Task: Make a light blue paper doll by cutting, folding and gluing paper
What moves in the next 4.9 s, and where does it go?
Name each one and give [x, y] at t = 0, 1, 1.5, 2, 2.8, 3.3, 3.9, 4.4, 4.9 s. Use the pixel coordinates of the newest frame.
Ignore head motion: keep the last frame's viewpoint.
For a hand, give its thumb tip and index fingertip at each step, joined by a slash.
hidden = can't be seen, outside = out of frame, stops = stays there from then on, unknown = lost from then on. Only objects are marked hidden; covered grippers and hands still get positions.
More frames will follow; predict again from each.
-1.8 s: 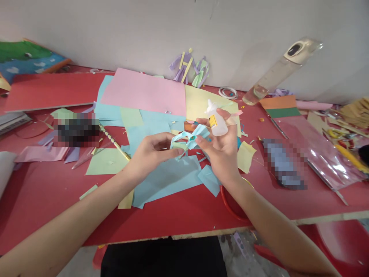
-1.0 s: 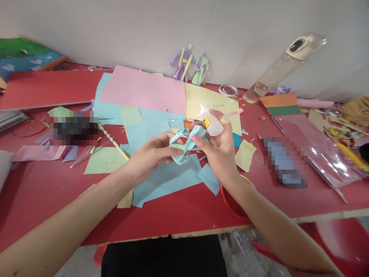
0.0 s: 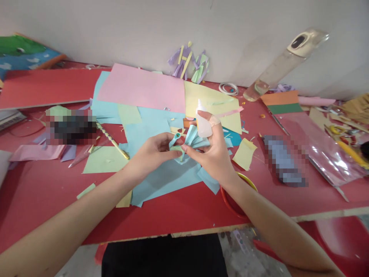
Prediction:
white glue bottle with yellow label: [203, 123] [202, 122] [202, 121] [204, 120] [205, 119] [207, 118] [207, 117] [207, 117] hidden
left hand: [183, 152]/[183, 144] [182, 151]/[183, 147] [182, 143]/[183, 143] [182, 144]/[180, 139] [181, 145]/[180, 138] [181, 143]/[183, 136] [185, 150]/[182, 138] stops

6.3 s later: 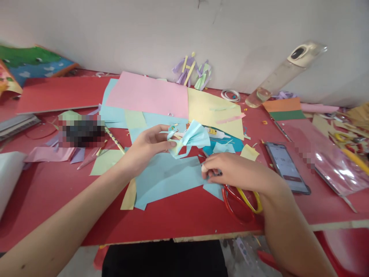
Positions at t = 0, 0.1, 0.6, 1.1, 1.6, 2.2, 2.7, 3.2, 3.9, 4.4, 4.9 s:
light blue paper doll with pleated skirt: [188, 138] [188, 139] [187, 143] [185, 146] [184, 157] [188, 161] stops
small light blue paper piece: [213, 187] [214, 185] [214, 186] [202, 151] [199, 147] [183, 147] [181, 147] [178, 141] [182, 148] [202, 140] [195, 150]
left hand: [179, 142]/[178, 133] [178, 142]/[177, 134] [178, 140]/[176, 133] [178, 137]/[172, 133] [179, 143]/[179, 143] [175, 149]/[186, 140] [175, 140]/[182, 142] [181, 139]/[173, 147] [188, 145]/[186, 144] [183, 147]/[186, 143] [177, 146]/[183, 150]
right hand: [210, 176]/[207, 183] [208, 174]/[208, 183] [209, 178]/[209, 188] [209, 142]/[210, 138] [209, 139]/[207, 135] [192, 149]/[189, 143] [192, 150]/[193, 134] [215, 134]/[201, 139] [199, 144]/[202, 142] [212, 133]/[212, 127] [208, 143]/[210, 137]

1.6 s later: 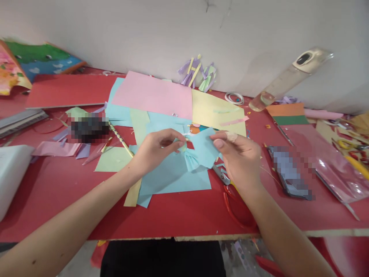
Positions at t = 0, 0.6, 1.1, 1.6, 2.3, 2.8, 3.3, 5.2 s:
small light blue paper piece: [205, 147] [188, 147] [187, 147] [184, 140] [189, 147] [207, 140] [202, 149] [183, 130]
left hand: [184, 143]/[184, 143] [180, 149]/[191, 140] [180, 139]/[186, 142] [186, 139]/[178, 147] [194, 145]/[191, 144] [187, 147]/[190, 143] [182, 145]/[188, 149] [169, 137]/[175, 123]
right hand: [214, 140]/[212, 136] [196, 150]/[193, 143] [196, 151]/[199, 134] [220, 135]/[206, 140] [204, 145]/[207, 143] [216, 134]/[216, 128] [213, 144]/[216, 138] [198, 148]/[197, 133]

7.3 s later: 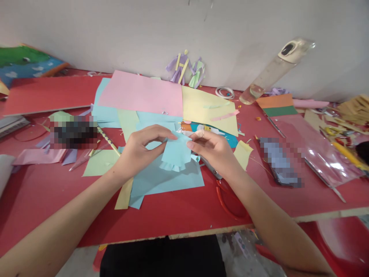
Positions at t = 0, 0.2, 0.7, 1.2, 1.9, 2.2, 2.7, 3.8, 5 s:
small light blue paper piece: [177, 150] [179, 149] [178, 152] [177, 151] [177, 153] [177, 155] [177, 156] [178, 159] [175, 150]
left hand: [165, 144]/[177, 140] [168, 144]/[180, 142] [173, 143]/[177, 139] [175, 142]/[176, 137] [176, 144]/[180, 140] [176, 145]/[180, 141] [177, 146]/[182, 143] [177, 146]/[178, 149] [173, 141]/[175, 139]
right hand: [186, 143]/[191, 145] [187, 141]/[191, 142] [185, 142]/[189, 140] [186, 141]/[187, 139] [185, 142]/[185, 141] [184, 144]/[181, 142] [183, 145]/[183, 146] [182, 146]/[182, 147] [186, 140]/[185, 140]

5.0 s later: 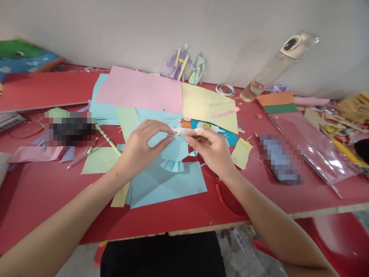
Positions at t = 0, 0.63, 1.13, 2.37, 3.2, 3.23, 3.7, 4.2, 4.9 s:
small light blue paper piece: [175, 148] [176, 135] [181, 138] [202, 163] [201, 164] [201, 164] [201, 167] [192, 148] [204, 171]
scissors with red and yellow handles: [221, 184] [221, 184] [227, 175] [228, 210] [228, 211] [228, 211] [238, 209] [240, 219] [217, 223]
left hand: [172, 138]/[175, 136] [173, 138]/[176, 129] [179, 145]/[182, 131] [196, 172]/[203, 143] [197, 174]/[206, 142] [197, 174]/[206, 141] [199, 175]/[203, 148] [194, 161]/[195, 152] [205, 180]/[205, 171]
right hand: [186, 137]/[185, 138] [231, 157]/[234, 158] [242, 193]/[235, 174] [211, 255]/[216, 190] [212, 229]/[212, 199] [213, 228]/[212, 200] [224, 216]/[221, 202] [218, 211]/[210, 216] [197, 253]/[199, 213]

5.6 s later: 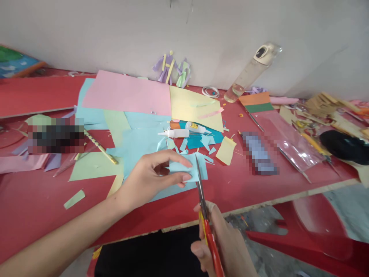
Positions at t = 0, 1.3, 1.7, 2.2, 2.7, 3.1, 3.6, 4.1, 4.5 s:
small light blue paper piece: [188, 167] [181, 152] [182, 153] [184, 157] [184, 157] [183, 158] [186, 162] [192, 172] [195, 189]
scissors with red and yellow handles: [205, 211] [214, 210] [200, 213] [199, 211] [200, 209] [200, 207] [203, 205] [213, 203] [219, 174]
left hand: [192, 176]/[190, 169] [180, 160]/[182, 150] [182, 160]/[183, 150] [186, 166]/[184, 156] [187, 167]/[187, 156] [185, 166]/[187, 157] [188, 171]/[190, 160] [192, 177]/[198, 170] [187, 185]/[200, 190]
right hand: [191, 241]/[194, 214] [200, 231]/[196, 206] [193, 225]/[189, 214] [176, 246]/[189, 207] [185, 243]/[192, 208] [184, 250]/[193, 207] [187, 245]/[195, 204] [196, 205]/[206, 192] [223, 185]/[225, 176]

